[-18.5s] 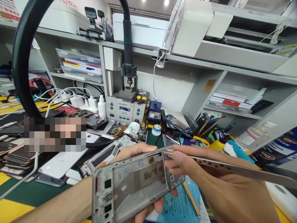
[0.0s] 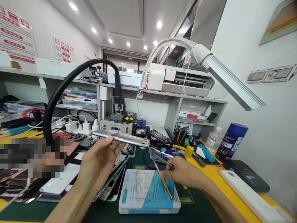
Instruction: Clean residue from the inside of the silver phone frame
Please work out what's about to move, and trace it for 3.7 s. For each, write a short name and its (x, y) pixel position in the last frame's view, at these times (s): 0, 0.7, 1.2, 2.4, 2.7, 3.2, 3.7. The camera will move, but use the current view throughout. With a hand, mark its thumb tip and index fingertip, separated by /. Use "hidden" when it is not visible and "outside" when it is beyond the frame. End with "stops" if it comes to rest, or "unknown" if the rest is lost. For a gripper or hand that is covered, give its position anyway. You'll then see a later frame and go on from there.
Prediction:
silver phone frame: (121, 138) (132, 136) (133, 141) (134, 142) (135, 141) (137, 144) (138, 145)
black-handled scissors: (167, 163) (195, 162) (192, 161) (198, 117) (189, 117) (185, 123) (187, 123)
thin gold-handled tool: (163, 180) (187, 165) (188, 163) (180, 159) stops
left hand: (113, 139)/(112, 137) (128, 133)/(128, 133) (131, 138)/(129, 133) (131, 138)/(126, 131) (131, 136)/(127, 131) (134, 138)/(128, 131) (134, 139)/(129, 132)
right hand: (161, 167)/(169, 171) (191, 170)/(197, 174) (189, 167)/(194, 170) (203, 121)/(206, 118) (191, 120)/(191, 116) (183, 120)/(183, 116) (186, 118)/(189, 116)

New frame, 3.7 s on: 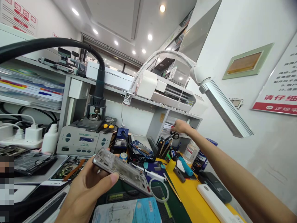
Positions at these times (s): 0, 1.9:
silver phone frame: (122, 171) (139, 188)
left hand: (119, 165)/(109, 149) (140, 192)/(123, 159)
right hand: (171, 131)/(173, 129) (151, 221)/(145, 179)

